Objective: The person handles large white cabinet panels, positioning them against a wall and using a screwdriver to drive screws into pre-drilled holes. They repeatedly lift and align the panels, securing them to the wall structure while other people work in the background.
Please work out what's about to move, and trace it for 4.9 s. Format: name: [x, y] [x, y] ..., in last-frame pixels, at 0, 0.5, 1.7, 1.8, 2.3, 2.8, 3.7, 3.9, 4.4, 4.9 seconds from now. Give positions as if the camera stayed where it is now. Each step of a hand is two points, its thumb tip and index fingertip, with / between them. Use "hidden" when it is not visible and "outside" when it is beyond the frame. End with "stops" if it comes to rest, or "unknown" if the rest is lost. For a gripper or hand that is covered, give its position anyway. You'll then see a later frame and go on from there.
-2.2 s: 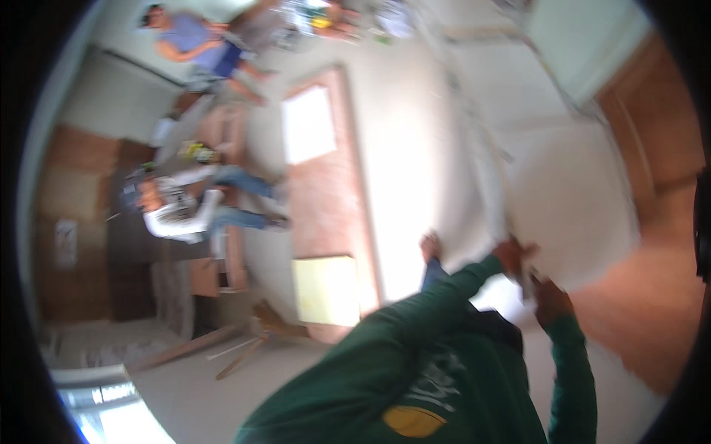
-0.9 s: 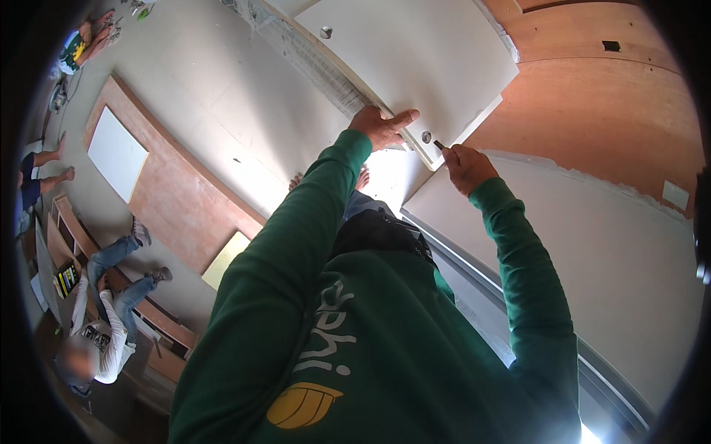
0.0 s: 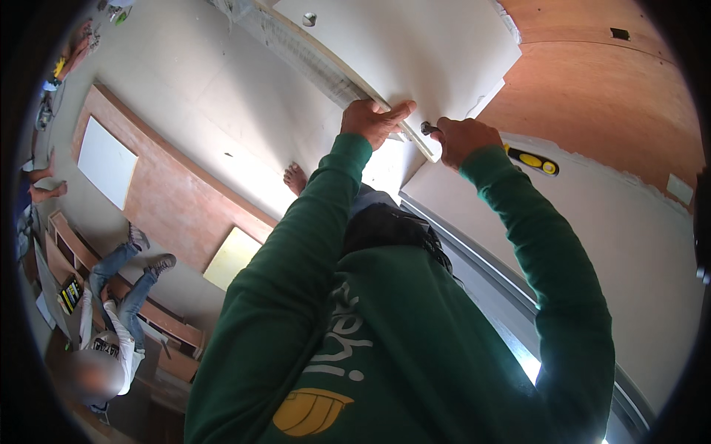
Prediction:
white cabinet door panel with two hinge holes: [411, 50] [408, 45] [409, 42] [407, 44] [408, 42] [412, 33] [432, 31] [429, 29] [410, 29] [401, 33]
chisel with black and yellow handle: [505, 151] [513, 166] [511, 143] [507, 130] [492, 95] [500, 140] [481, 151] [472, 180] [420, 164] [408, 157]
left hand: [416, 105]/[396, 113] [411, 105]/[389, 121] [405, 105]/[384, 124] [406, 107]/[384, 126] [407, 111]/[381, 126] [403, 103]/[383, 123] [405, 132]/[422, 97] [391, 126]/[448, 94] [403, 133]/[459, 119] [396, 138]/[458, 120]
right hand: [439, 132]/[452, 138] [442, 133]/[451, 143] [446, 130]/[454, 132] [446, 129]/[453, 128] [442, 126]/[444, 121] [444, 130]/[447, 129] [484, 159]/[483, 158] [469, 170]/[469, 170] [418, 170]/[418, 176] [402, 168]/[404, 177]

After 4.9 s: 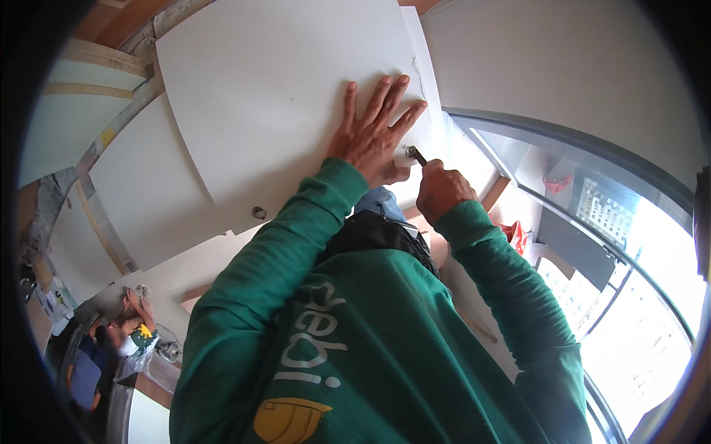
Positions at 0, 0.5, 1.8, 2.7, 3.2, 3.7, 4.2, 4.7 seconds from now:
white cabinet door panel with two hinge holes: [298, 100] [293, 97] [298, 86] [298, 88] [309, 71] [318, 67] [319, 69] [329, 67]
chisel with black and yellow handle: [423, 163] [438, 232] [458, 230] [440, 236] [418, 236] [417, 234] [402, 235] [434, 237]
right hand: [429, 181]/[435, 179] [414, 173]/[407, 181] [428, 175]/[426, 190] [411, 169]/[415, 177] [402, 175]/[399, 185] [406, 169]/[408, 177] [400, 169]/[400, 178] [434, 161]/[442, 175]

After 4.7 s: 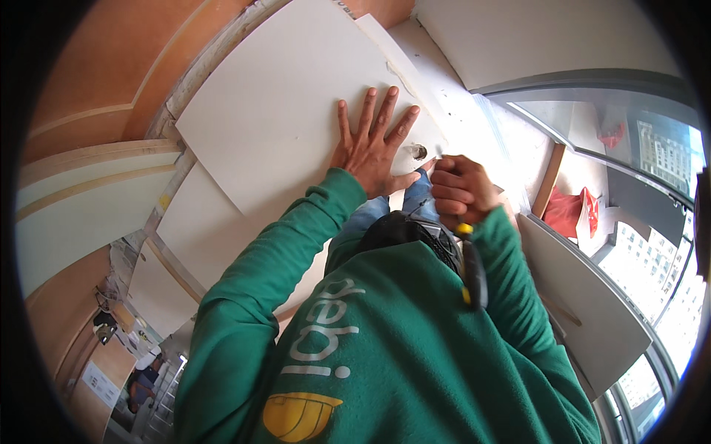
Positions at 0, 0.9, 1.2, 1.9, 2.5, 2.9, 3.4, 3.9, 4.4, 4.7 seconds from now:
white cabinet door panel with two hinge holes: [304, 109] [325, 119] [315, 133] [312, 158] [321, 166] [308, 156] [311, 159] [318, 163] [312, 148] [316, 153]
chisel with black and yellow handle: [463, 231] [550, 236] [528, 169] [487, 111] [435, 125] [441, 110] [439, 131] [497, 112] [446, 119] [496, 113]
left hand: [418, 178]/[415, 109] [452, 93]/[429, 46] [419, 179]/[374, 128] [428, 150]/[385, 108] [426, 150]/[386, 108] [429, 148]/[385, 106] [429, 145]/[387, 106] [429, 148]/[391, 108] [434, 149]/[392, 100] [433, 141]/[399, 86]
right hand: [447, 155]/[455, 167] [556, 196]/[547, 203] [530, 177]/[527, 176] [441, 128]/[443, 117] [445, 132]/[453, 121] [447, 119]/[459, 115] [439, 133]/[461, 138] [444, 134]/[460, 124] [445, 122]/[464, 118] [449, 129]/[458, 127]

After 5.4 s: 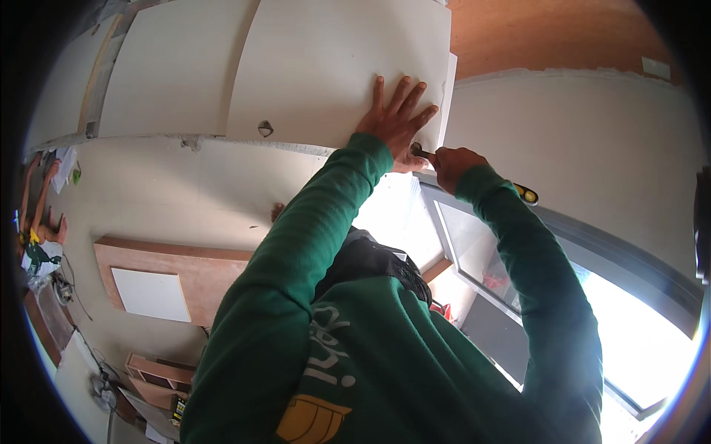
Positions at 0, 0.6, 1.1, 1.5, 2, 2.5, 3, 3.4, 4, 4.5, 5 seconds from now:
white cabinet door panel with two hinge holes: [339, 69] [337, 78] [341, 72] [337, 70] [345, 54] [343, 59] [343, 59] [353, 56] [332, 63] [363, 37] [418, 17]
chisel with black and yellow handle: [483, 175] [486, 153] [498, 159] [484, 156] [473, 141] [471, 130] [454, 152] [444, 150] [418, 197] [411, 196] [428, 160]
left hand: [423, 157]/[434, 105] [425, 152]/[433, 108] [412, 159]/[430, 107] [409, 158]/[430, 107] [407, 163]/[431, 110] [396, 163]/[392, 148] [265, 147]/[230, 143] [267, 23]/[241, 26] outside outside unknown
right hand: [436, 167]/[442, 165] [440, 162]/[445, 159] [444, 152]/[452, 152] [431, 154]/[440, 159] [430, 146]/[420, 139] [459, 135]/[466, 135] [448, 153]/[450, 161] [432, 149]/[431, 162] [421, 167]/[414, 172] [408, 173]/[402, 180] [431, 142]/[424, 148]

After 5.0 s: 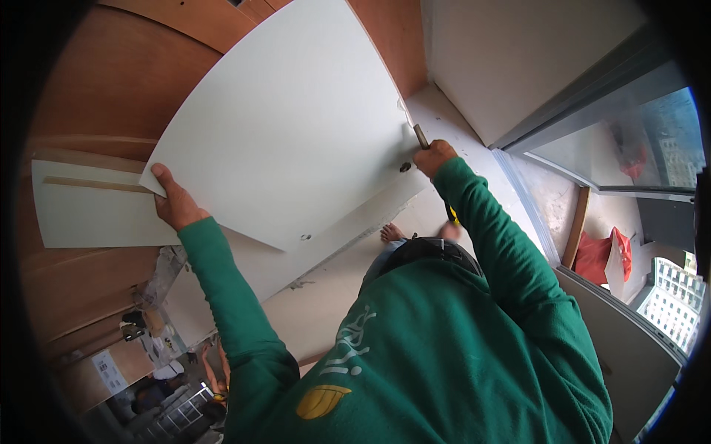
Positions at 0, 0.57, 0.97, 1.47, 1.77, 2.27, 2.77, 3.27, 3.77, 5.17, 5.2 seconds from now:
white cabinet door panel with two hinge holes: [291, 135] [301, 140] [347, 124] [329, 140] [326, 139] [324, 159] [340, 174] [326, 176] [341, 177] [325, 182] [328, 182]
chisel with black and yellow handle: [435, 169] [438, 161] [446, 155] [434, 182] [421, 169] [440, 187] [422, 194] [415, 189] [411, 203] [416, 244] [420, 244]
left hand: [157, 166]/[161, 171] [143, 211]/[153, 196] [248, 147]/[220, 120] [375, 39]/outside [408, 34]/outside [380, 46]/outside [373, 66]/[307, 33] [380, 90]/[319, 43] [366, 130]/[317, 78] [422, 121]/[420, 63] [416, 118]/[413, 60]
right hand: [421, 156]/[425, 163] [421, 150]/[422, 148] [429, 148]/[439, 150] [442, 195]/[445, 194] [424, 181]/[429, 182] [443, 195]/[446, 197] [428, 202]/[432, 199] [420, 201]/[426, 199] [402, 205]/[407, 204] [405, 192]/[397, 202] [405, 192]/[399, 202]

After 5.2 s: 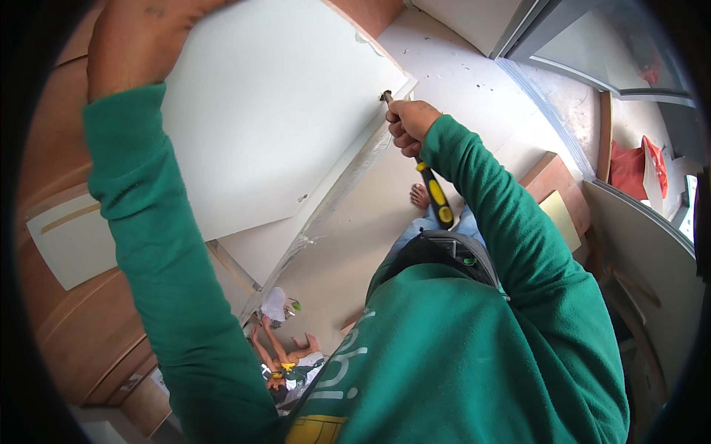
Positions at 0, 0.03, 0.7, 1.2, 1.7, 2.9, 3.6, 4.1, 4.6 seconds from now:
white cabinet door panel with two hinge holes: [267, 117] [270, 113] [266, 108] [259, 122] [254, 134] [260, 99] stops
chisel with black and yellow handle: [421, 166] [426, 166] [403, 178] [396, 98] [385, 97] [410, 171] [382, 106] [371, 106] [385, 101]
right hand: [390, 109]/[385, 123] [391, 109]/[388, 122] [368, 119]/[377, 138] [409, 117]/[413, 113] [385, 109]/[396, 117] [375, 122]/[377, 123] [381, 100]/[379, 124] [369, 107]/[380, 130] [386, 104]/[392, 116]

